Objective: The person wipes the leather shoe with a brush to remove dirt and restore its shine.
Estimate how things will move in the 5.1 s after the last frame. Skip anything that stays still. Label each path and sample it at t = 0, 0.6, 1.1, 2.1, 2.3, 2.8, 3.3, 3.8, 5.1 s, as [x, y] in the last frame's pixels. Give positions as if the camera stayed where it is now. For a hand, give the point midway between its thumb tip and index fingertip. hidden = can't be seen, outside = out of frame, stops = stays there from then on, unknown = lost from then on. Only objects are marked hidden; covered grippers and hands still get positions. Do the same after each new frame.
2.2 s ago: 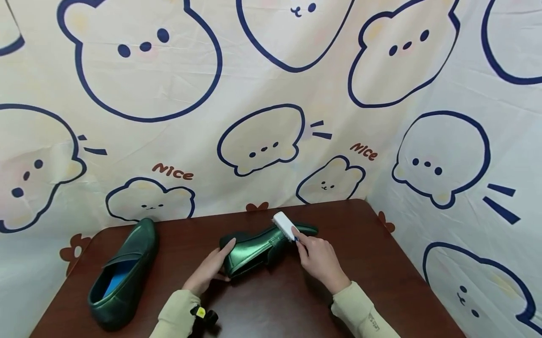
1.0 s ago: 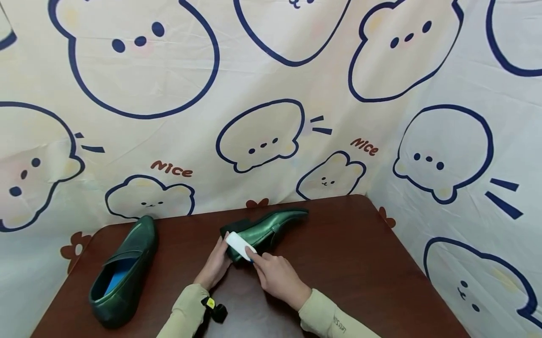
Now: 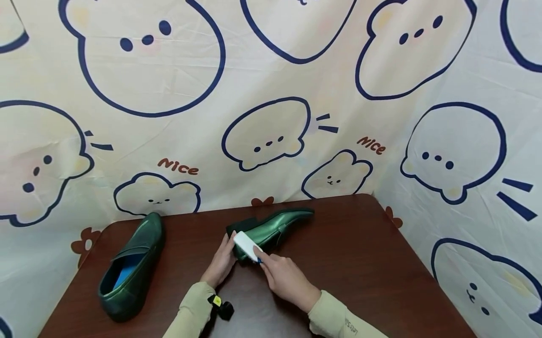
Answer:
white and blue shoe brush: [252, 250] [274, 235] [252, 251] [270, 237] [261, 240] [282, 228] [263, 241] [282, 227] [277, 238]
right hand: [253, 257] [272, 244] [253, 260] [270, 245] [263, 246] [280, 234] [265, 245] [281, 234] [279, 246]

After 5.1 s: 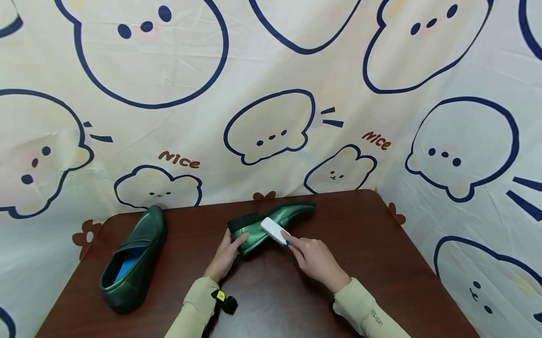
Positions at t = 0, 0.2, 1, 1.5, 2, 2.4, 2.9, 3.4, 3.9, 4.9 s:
white and blue shoe brush: [279, 234] [277, 236] [281, 222] [307, 212] [281, 221] [301, 211] [279, 223] [298, 211] [290, 212] [293, 205]
right hand: [281, 242] [279, 244] [281, 229] [305, 218] [282, 228] [300, 218] [279, 229] [297, 217] [289, 218] [292, 210]

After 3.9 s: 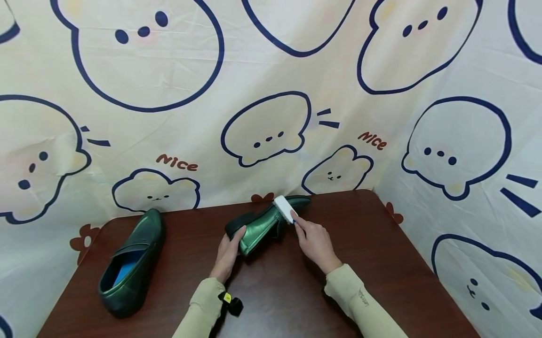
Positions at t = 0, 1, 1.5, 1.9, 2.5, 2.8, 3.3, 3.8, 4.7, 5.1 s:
white and blue shoe brush: [288, 213] [291, 206] [292, 207] [304, 204] [291, 207] [303, 203] [294, 205] [304, 202] [303, 203] [296, 205]
right hand: [287, 219] [290, 211] [292, 211] [300, 208] [291, 212] [301, 208] [295, 210] [301, 207] [300, 208] [296, 210]

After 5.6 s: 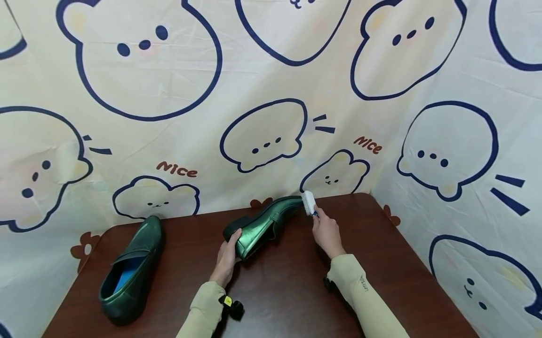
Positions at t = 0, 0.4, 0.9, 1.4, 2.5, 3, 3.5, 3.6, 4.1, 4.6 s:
green leather loafer: [263, 227] [263, 226] [263, 227] [263, 228] [262, 229] [264, 229] [252, 229] [245, 232] [221, 246] [215, 248]
white and blue shoe brush: [312, 207] [312, 207] [326, 209] [339, 214] [340, 215] [345, 226] stops
left hand: [235, 232] [236, 233] [235, 232] [236, 232] [234, 234] [238, 237] [227, 244] [220, 249] [197, 275] [189, 281]
right hand: [308, 211] [310, 211] [324, 212] [338, 218] [333, 215] [276, 232] [261, 228] [254, 227] [222, 232] [218, 230]

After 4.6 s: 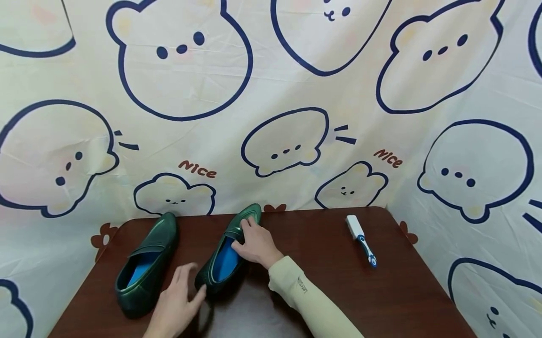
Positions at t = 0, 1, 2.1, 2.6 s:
green leather loafer: [229, 250] [203, 252] [184, 254] [184, 254]
left hand: [202, 280] [189, 283] [170, 290] [176, 271]
right hand: [233, 232] [203, 235] [183, 243] [185, 240]

